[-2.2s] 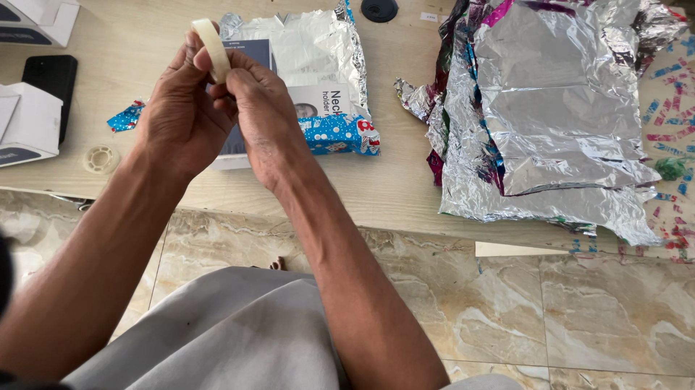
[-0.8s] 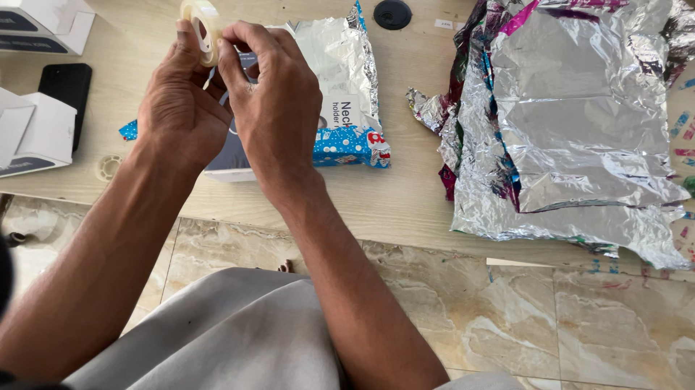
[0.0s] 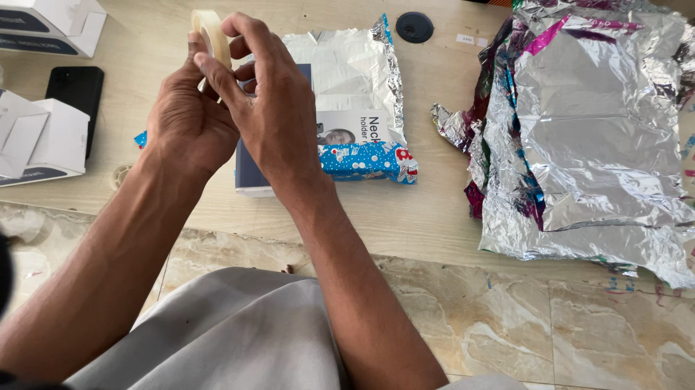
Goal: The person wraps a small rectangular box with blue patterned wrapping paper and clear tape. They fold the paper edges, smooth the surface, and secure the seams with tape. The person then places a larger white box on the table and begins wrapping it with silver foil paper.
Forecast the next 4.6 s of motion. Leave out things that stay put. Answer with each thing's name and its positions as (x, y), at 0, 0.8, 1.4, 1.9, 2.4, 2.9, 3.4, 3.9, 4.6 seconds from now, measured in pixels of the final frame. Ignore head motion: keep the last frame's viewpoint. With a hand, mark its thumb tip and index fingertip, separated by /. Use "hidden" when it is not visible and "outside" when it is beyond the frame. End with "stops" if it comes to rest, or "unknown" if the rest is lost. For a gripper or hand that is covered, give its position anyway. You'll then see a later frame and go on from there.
roll of clear tape: (211, 41) (207, 26) (204, 35) (208, 32) (203, 34) (212, 33) (210, 42) (210, 48) (205, 43)
left hand: (186, 39)/(225, 47) (183, 31)/(215, 39) (181, 30)/(209, 44) (179, 32)/(209, 26) (168, 23)/(193, 26) (183, 35)/(215, 33) (180, 37)/(207, 36) (190, 47)/(224, 56) (180, 37)/(211, 42)
right hand: (201, 55)/(223, 23) (208, 49)/(230, 35) (219, 44)/(224, 26) (219, 41)/(234, 36) (220, 39)/(226, 23) (208, 58)/(234, 36) (226, 40)/(232, 20) (225, 37)/(229, 37) (218, 36)/(225, 37)

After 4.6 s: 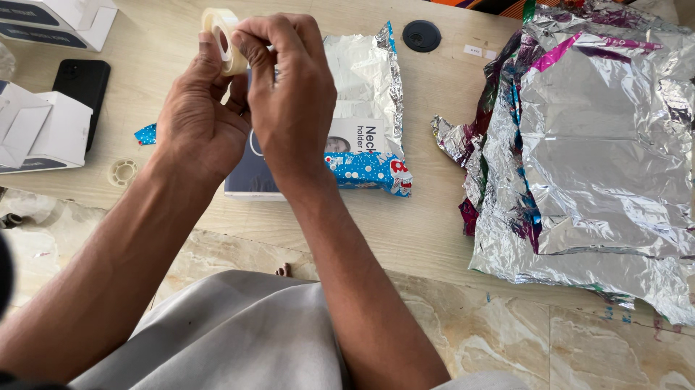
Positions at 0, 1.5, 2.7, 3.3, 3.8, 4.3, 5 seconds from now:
roll of clear tape: (223, 41) (106, 124) (130, 293) (136, 298) (128, 279) stops
left hand: (197, 34)/(227, 40) (118, 130)/(111, 88) (121, 274)/(153, 273) (134, 270)/(155, 279) (126, 256)/(147, 263) stops
right hand: (237, 37)/(243, 37) (124, 97)/(127, 98) (153, 236)/(155, 238) (165, 222)/(166, 223) (143, 217)/(143, 214) (147, 211)/(149, 186) (143, 212)/(156, 181)

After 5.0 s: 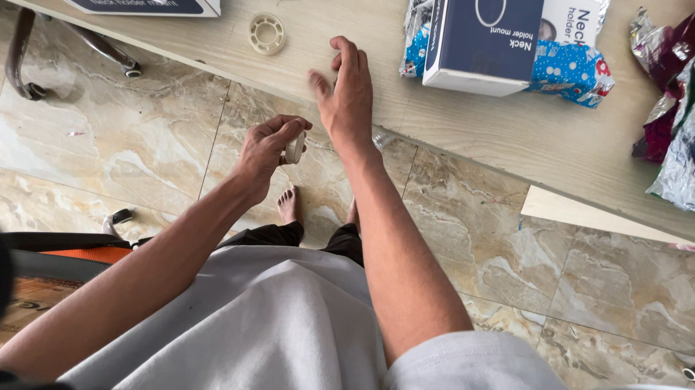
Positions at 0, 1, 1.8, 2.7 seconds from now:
right hand: (305, 74)/(331, 40) (306, 85)/(335, 42) (344, 29)/outside outside

